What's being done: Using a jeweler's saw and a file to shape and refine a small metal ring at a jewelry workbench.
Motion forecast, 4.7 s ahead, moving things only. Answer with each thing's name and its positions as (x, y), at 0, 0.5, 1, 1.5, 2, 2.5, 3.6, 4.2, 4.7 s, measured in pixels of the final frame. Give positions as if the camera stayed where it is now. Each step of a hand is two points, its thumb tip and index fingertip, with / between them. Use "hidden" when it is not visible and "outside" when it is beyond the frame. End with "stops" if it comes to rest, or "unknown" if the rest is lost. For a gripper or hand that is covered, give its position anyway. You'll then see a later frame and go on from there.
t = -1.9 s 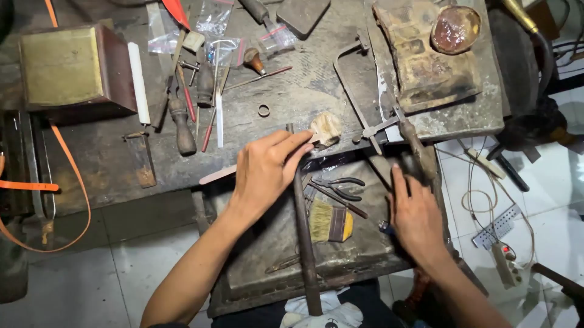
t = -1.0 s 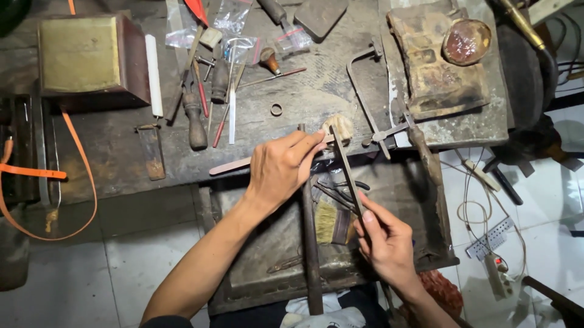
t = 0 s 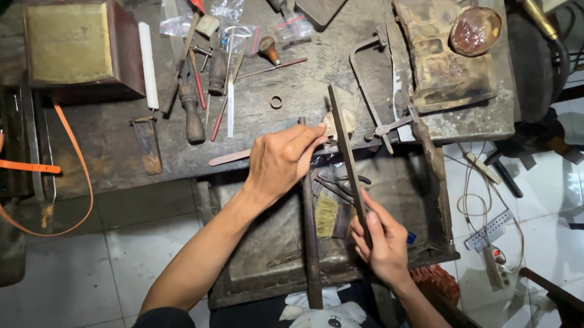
large flat file with dark handle: (359, 205) (346, 171) (360, 214) (340, 139) (357, 218) (349, 163) (359, 230) (348, 175) (344, 161)
right hand: (373, 215)/(362, 190) (348, 177)/(346, 152) (368, 226)/(361, 202) (347, 141)/(339, 120) (366, 229)/(360, 205) (360, 169)/(350, 145) (367, 243)/(362, 215) (357, 180)/(349, 155) (349, 160)/(341, 138)

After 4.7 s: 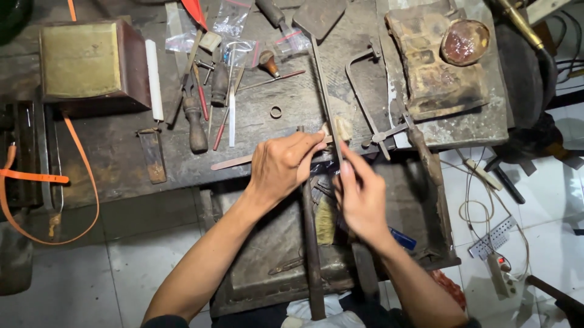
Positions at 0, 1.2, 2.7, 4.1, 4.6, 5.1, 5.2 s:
large flat file with dark handle: (342, 166) (361, 196) (349, 203) (343, 170) (339, 181) (393, 229) (390, 234)
thin copper-colored metal strip: (272, 153) (266, 155) (269, 155) (269, 156) (264, 145) (280, 179) (276, 212)
left hand: (321, 143)/(324, 141) (319, 145)/(317, 136) (318, 143)/(320, 141) (321, 145)/(320, 134) (314, 129)/(314, 125) (290, 169)/(292, 162) (290, 169)/(290, 162)
right hand: (347, 165)/(339, 144) (366, 210)/(364, 180) (356, 206)/(349, 183) (346, 174)/(343, 146) (344, 176)/(336, 150) (386, 234)/(396, 215) (386, 244)/(391, 222)

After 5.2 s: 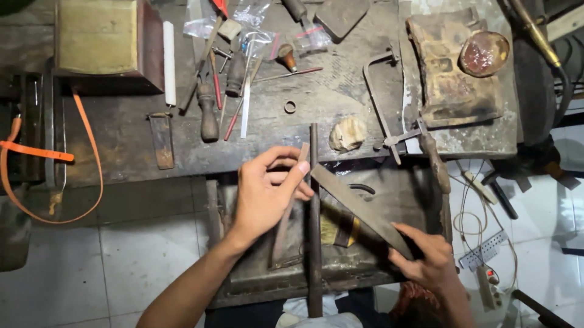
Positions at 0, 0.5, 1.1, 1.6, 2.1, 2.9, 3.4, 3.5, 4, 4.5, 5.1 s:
large flat file with dark handle: (394, 239) (417, 237) (417, 235) (431, 236) stops
thin copper-colored metal strip: (288, 208) (308, 189) (309, 196) (353, 155) (364, 168) (365, 175) (364, 176) (363, 177) (369, 180) (366, 183) (362, 181)
left hand: (307, 165)/(306, 158) (310, 151)/(302, 125) (311, 161)/(303, 134) (358, 156)/(353, 149) (363, 168)/(368, 168) (328, 185)/(310, 173) (314, 171)/(317, 169) (314, 171)/(316, 168) (319, 177)/(323, 181) (306, 173)/(317, 185) (306, 173)/(317, 185)
right hand: (389, 248)/(397, 227) (415, 240)/(418, 223) (406, 228)/(415, 212) (351, 165)/(359, 155) (351, 160)/(354, 167) (337, 172)/(334, 168) (332, 176)/(328, 172) (332, 176)/(328, 172) (334, 183)/(330, 179) stops

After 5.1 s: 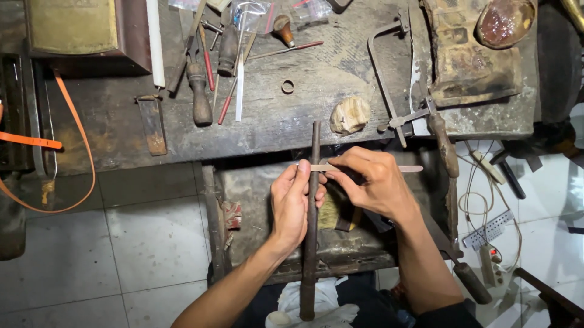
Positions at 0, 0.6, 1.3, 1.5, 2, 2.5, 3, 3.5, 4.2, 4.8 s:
thin copper-colored metal strip: (364, 169) (408, 158) (418, 150) (417, 153) (398, 159) (394, 159) (386, 155) (367, 155) (368, 162) (361, 162)
left hand: (305, 160)/(317, 173) (326, 151)/(341, 142) (333, 143)/(345, 136) (333, 148)/(344, 141) (319, 140)/(335, 168) (294, 136)/(328, 159) (301, 139)/(323, 155) (308, 153)/(311, 154) (307, 152)/(318, 168) (303, 151)/(312, 167)
right hand: (330, 171)/(328, 166) (367, 151)/(363, 149) (371, 144)/(379, 131) (371, 152)/(375, 136) (366, 155)/(369, 147) (366, 155)/(369, 146) (353, 154)/(357, 143) (338, 160)/(343, 156) (332, 166)/(343, 164) (326, 166)/(340, 165)

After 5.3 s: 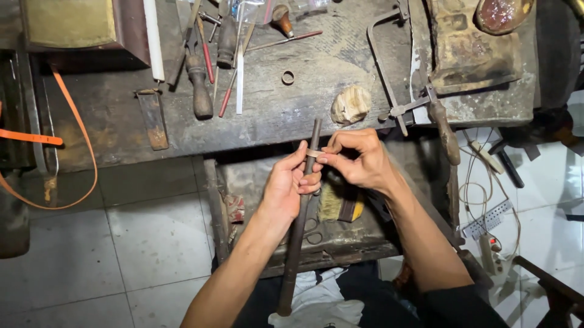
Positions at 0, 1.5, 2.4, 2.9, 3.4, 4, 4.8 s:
thin copper-colored metal strip: (321, 156) (315, 160) (266, 142) (264, 143) (261, 143) (284, 144) (326, 164)
left hand: (305, 139)/(318, 156) (306, 148)/(319, 161) (310, 157)/(318, 160) (309, 157)/(317, 162) (310, 157)/(318, 165) (307, 160)/(315, 162) (313, 160)/(317, 152)
right hand: (317, 156)/(334, 161) (321, 161)/(324, 163) (327, 158)/(314, 156) (320, 158)/(296, 151) (319, 155)/(295, 151) (309, 148)/(300, 151) (319, 178)/(328, 152)

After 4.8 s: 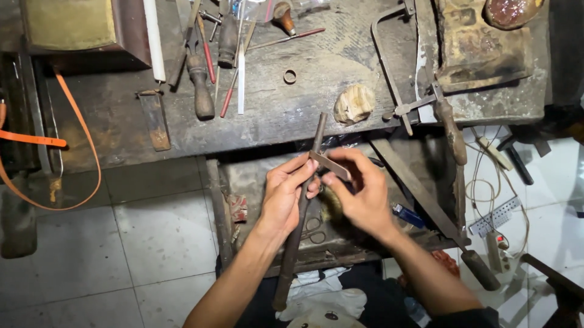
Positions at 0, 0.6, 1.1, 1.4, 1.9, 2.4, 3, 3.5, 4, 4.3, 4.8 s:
thin copper-colored metal strip: (328, 165) (304, 157) (319, 130) (304, 132) (313, 157) (298, 157) (286, 152) (293, 150) (352, 75) (341, 71) (344, 83)
tapered steel ring mandrel: (300, 212) (302, 205) (305, 200) (304, 200) (302, 198) (299, 200) (300, 198) (302, 199) (328, 144) (324, 142) (324, 147)
small thin-handled hammer: hidden (356, 178) (356, 178) (356, 178) (355, 177) (359, 175) (378, 196) (385, 197) (395, 137) (375, 127) (377, 136)
left hand: (316, 161)/(320, 152) (301, 150)/(314, 162) (300, 152)/(318, 161) (301, 153)/(314, 160) (293, 151)/(311, 155) (288, 153)/(305, 160) (295, 158)/(309, 153) (297, 156)/(311, 154) (324, 83)/(345, 95) (323, 85)/(330, 92) (320, 81)/(334, 101)
right hand: (321, 179)/(330, 153) (291, 224)/(295, 231) (294, 222)/(299, 230) (339, 188)/(338, 188) (350, 181)/(358, 178) (362, 184)/(359, 180) (373, 199)/(359, 192) (382, 200)/(367, 194) (390, 149)/(377, 139) (372, 142)/(365, 129) (377, 144)/(361, 139)

